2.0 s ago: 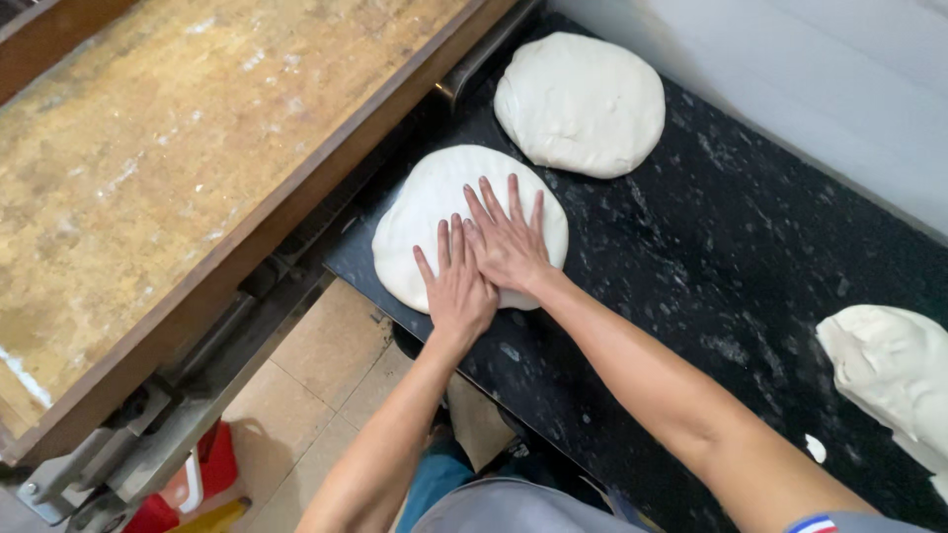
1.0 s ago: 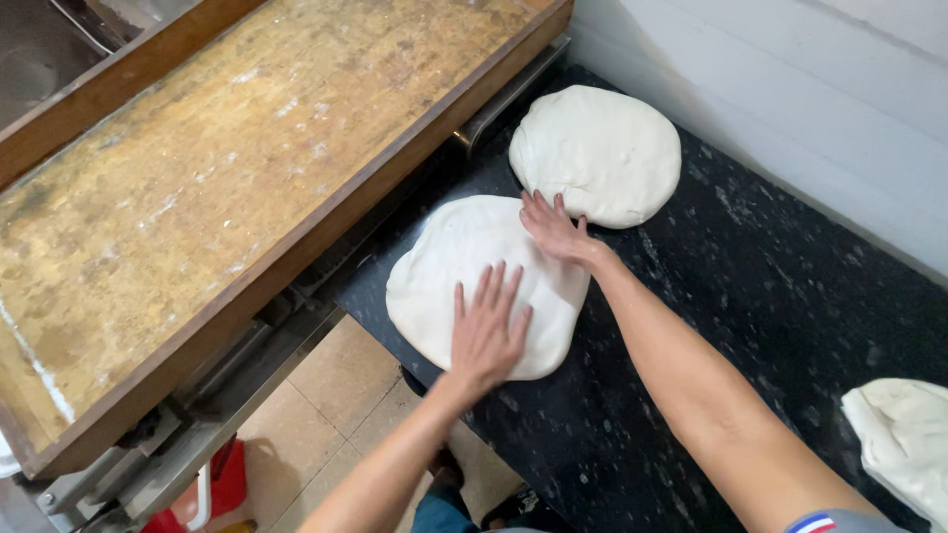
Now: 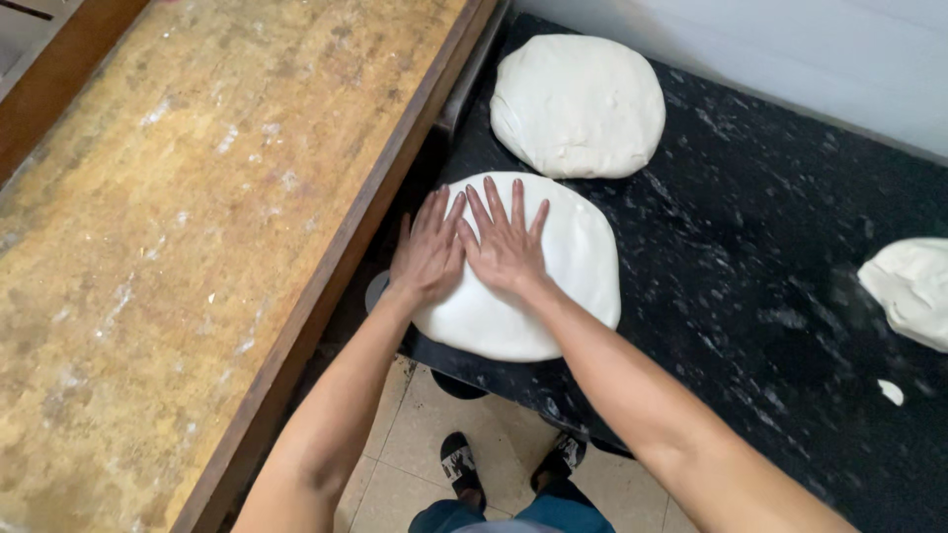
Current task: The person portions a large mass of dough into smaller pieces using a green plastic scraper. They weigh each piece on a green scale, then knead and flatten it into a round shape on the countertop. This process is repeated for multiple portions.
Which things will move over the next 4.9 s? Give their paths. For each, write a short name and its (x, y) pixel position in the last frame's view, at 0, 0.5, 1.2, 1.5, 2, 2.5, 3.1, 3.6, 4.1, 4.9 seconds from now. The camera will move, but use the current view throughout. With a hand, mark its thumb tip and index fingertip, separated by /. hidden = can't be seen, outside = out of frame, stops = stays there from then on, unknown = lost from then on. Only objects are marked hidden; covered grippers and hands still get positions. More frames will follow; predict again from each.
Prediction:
large dough portion: (910, 289) (910, 289) (910, 289) (910, 289) (910, 289) (910, 289) (910, 289) (910, 289) (910, 289) (937, 330)
bright green plastic scraper: hidden hidden hidden hidden outside outside outside outside outside (844, 232)
tiny dough scrap: (890, 391) (890, 391) (890, 391) (890, 391) (890, 391) (890, 391) outside hidden hidden hidden
left hand: (461, 233)/(456, 191) (464, 276)/(472, 236) (590, 351)/(602, 305) (590, 346)/(602, 301) (591, 347)/(580, 300) (776, 400)/(773, 363) outside outside outside (892, 265)/(856, 260)
right hand: (464, 220)/(473, 185) (467, 307)/(479, 258) (560, 236)/(571, 197) (547, 218)/(558, 180) (556, 221)/(562, 189) outside outside outside outside (864, 251)/(848, 234)

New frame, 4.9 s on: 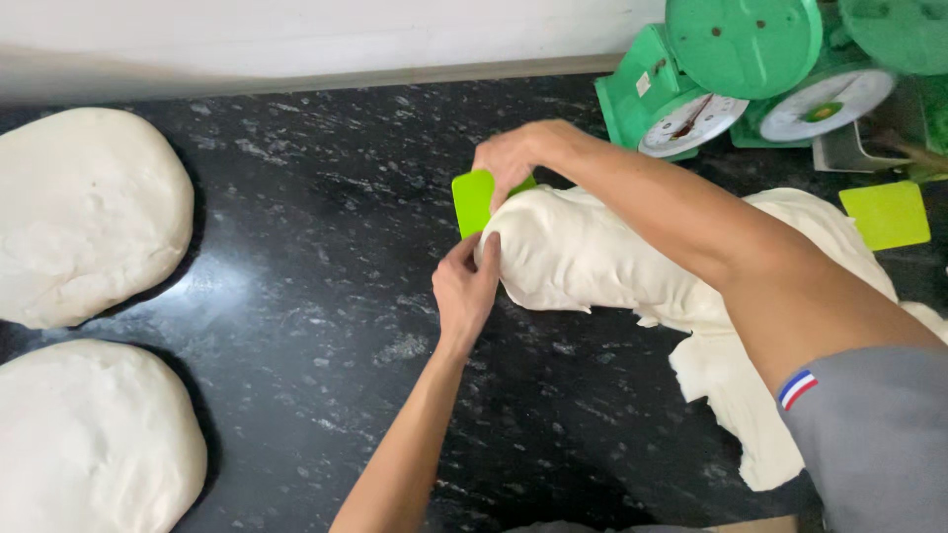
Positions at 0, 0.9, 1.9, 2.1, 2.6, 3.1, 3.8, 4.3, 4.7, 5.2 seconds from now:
large dough portion: (590, 255) (565, 253) (531, 301) (529, 311) (451, 345) (462, 389) (457, 411) (442, 329) (442, 331) (433, 341)
bright green plastic scraper: (481, 200) (638, 163) (629, 246) (588, 228) (573, 242) (590, 302) stops
left hand: (494, 241)/(481, 239) (610, 178)/(603, 153) (587, 247)/(577, 222) (576, 263)/(548, 243) (457, 277)/(435, 253) (467, 441)/(453, 424) (432, 460)/(392, 379) (393, 242)/(378, 273) (415, 305)/(378, 279) (362, 337)/(392, 328)
right hand: (495, 218)/(485, 200) (633, 166)/(645, 161) (629, 244)/(637, 239) (580, 255)/(579, 249) (586, 223)/(578, 224) (520, 332)/(503, 307) (489, 374)/(466, 329) (476, 257)/(486, 276) (494, 397)/(528, 353) (460, 300)/(480, 281)

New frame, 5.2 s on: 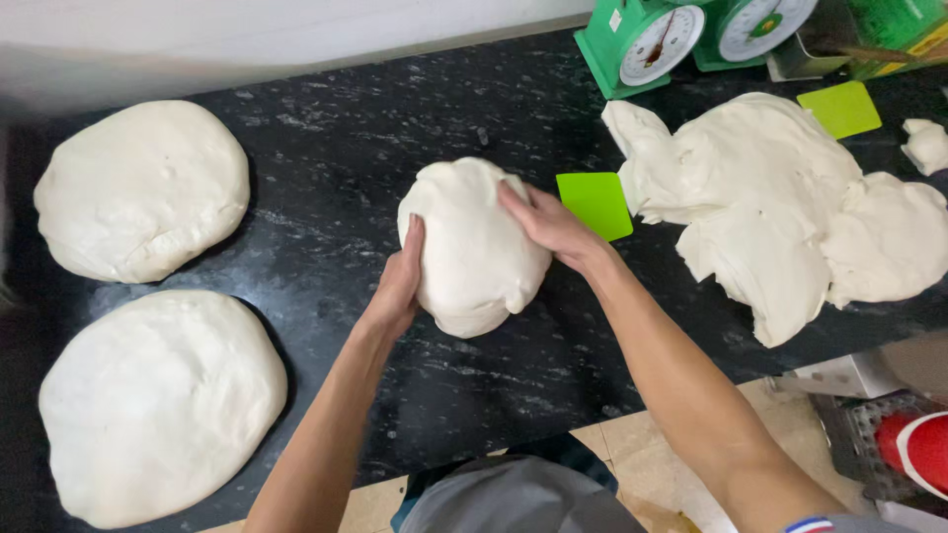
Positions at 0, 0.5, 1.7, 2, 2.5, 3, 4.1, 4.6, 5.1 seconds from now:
large dough portion: (474, 244) (458, 254) (430, 267) (503, 228) outside outside outside stops
bright green plastic scraper: (595, 204) (595, 204) (595, 204) (595, 204) (595, 204) (595, 204) (603, 235) (602, 262) (656, 123)
left hand: (423, 220)/(439, 234) (460, 187)/(443, 215) (386, 258)/(365, 257) (445, 199)/(446, 201) outside outside (584, 245)/(554, 204) (585, 226)/(570, 210) (581, 136)/(601, 95)
right hand: (497, 191)/(507, 190) (508, 221)/(505, 224) (483, 236)/(504, 207) (537, 176)/(523, 160) outside outside (627, 217)/(617, 201) (600, 268)/(602, 249) (655, 122)/(644, 135)

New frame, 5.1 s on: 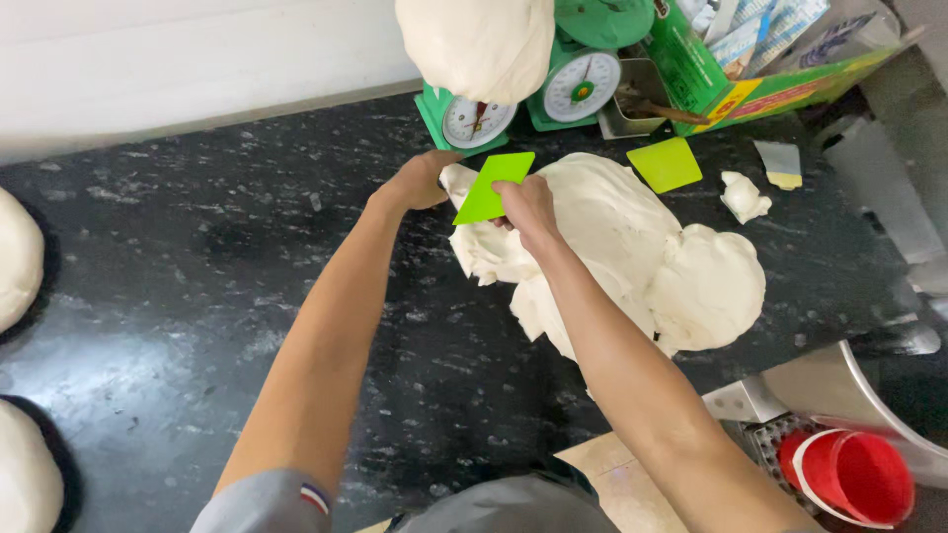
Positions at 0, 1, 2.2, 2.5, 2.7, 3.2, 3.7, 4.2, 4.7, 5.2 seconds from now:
bright green plastic scraper: (493, 188) (503, 185) (575, 208) (536, 230) (509, 233) (484, 243) (482, 284) (479, 267) (560, 240) (551, 243)
small dough lump: (459, 182) (435, 118) hidden hidden (447, 195) (470, 261) (444, 298) (439, 266) outside outside
left hand: (445, 194)/(461, 154) (447, 132)/(428, 88) unknown
right hand: (497, 185)/(490, 198) (500, 188)/(496, 198) (569, 214)/(564, 202) (533, 223)/(538, 218) (506, 229)/(516, 222) (476, 243)/(484, 236) (479, 270)/(486, 262) (473, 251)/(478, 242) (556, 226)/(551, 224) (548, 231)/(542, 232)

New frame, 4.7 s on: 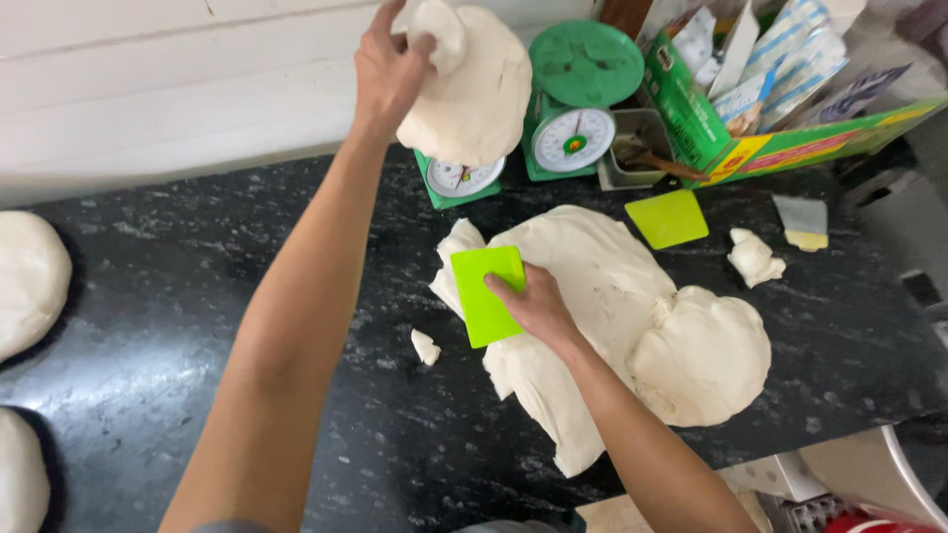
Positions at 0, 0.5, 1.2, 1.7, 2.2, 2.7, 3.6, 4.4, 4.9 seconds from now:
large dough portion: (467, 92) (467, 92) (467, 92) (467, 92) (467, 92) (445, 82) (290, 237) (310, 374) (312, 369)
bright green plastic scraper: (489, 295) (481, 297) (458, 340) (385, 326) (520, 260) stops
small dough lump: (437, 33) (446, 49) (394, 321) (305, 356) (285, 369) (285, 369) (285, 369) hidden hidden
left hand: (425, 43)/(407, 6) (441, 24)/(414, 31) (388, 323)/(392, 285) (285, 372)/(291, 333) (339, 106)/(359, 100) (386, 9)/(406, 20) (189, 250)/(175, 209) (223, 329)/(251, 349) (253, 302)/(266, 317)
right hand: (488, 279)/(489, 275) (481, 283)/(482, 282) (452, 323)/(462, 314) (382, 313)/(404, 303) (547, 147)/(567, 137) (464, 39)/(494, 37) (327, 195)/(329, 184) (287, 295)/(325, 315) (251, 297)/(285, 307)

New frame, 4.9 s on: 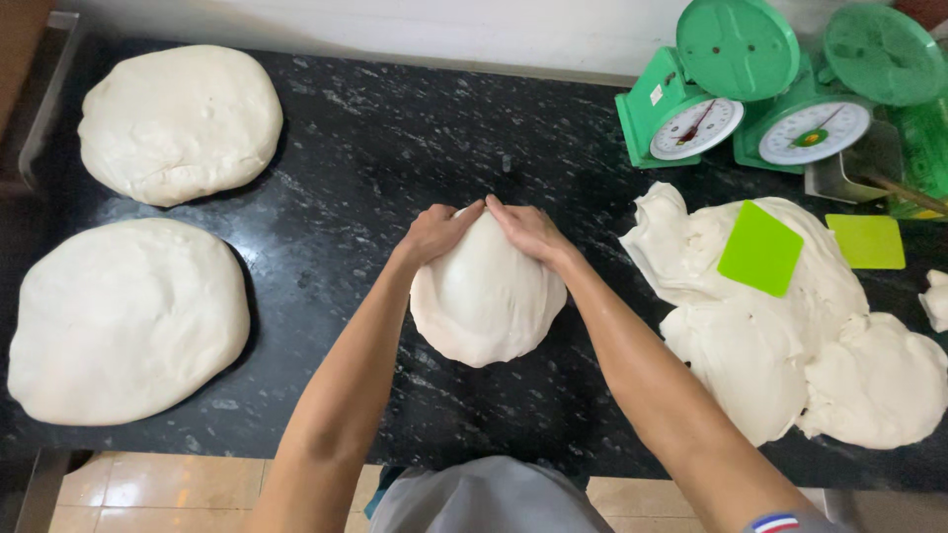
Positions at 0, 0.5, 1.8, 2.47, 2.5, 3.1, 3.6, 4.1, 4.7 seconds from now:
large dough portion: (486, 287) (489, 292) (417, 179) (426, 178) (426, 178) (418, 169) (398, 157) (394, 149) (401, 153)
left hand: (478, 208)/(464, 226) (422, 215)/(420, 219) (360, 124)/(365, 148) (357, 122)/(362, 151) (357, 122)/(362, 151) (358, 111)/(327, 119) (341, 78)/(358, 98) (307, 66)/(295, 66) (368, 57)/(366, 31)
right hand: (491, 204)/(493, 222) (550, 216)/(559, 209) (430, 114)/(448, 121) (403, 91)/(370, 87) (404, 90)/(373, 80) (455, 71)/(454, 84) (410, 89)/(413, 102) (406, 83)/(432, 62) (305, 99)/(304, 41)

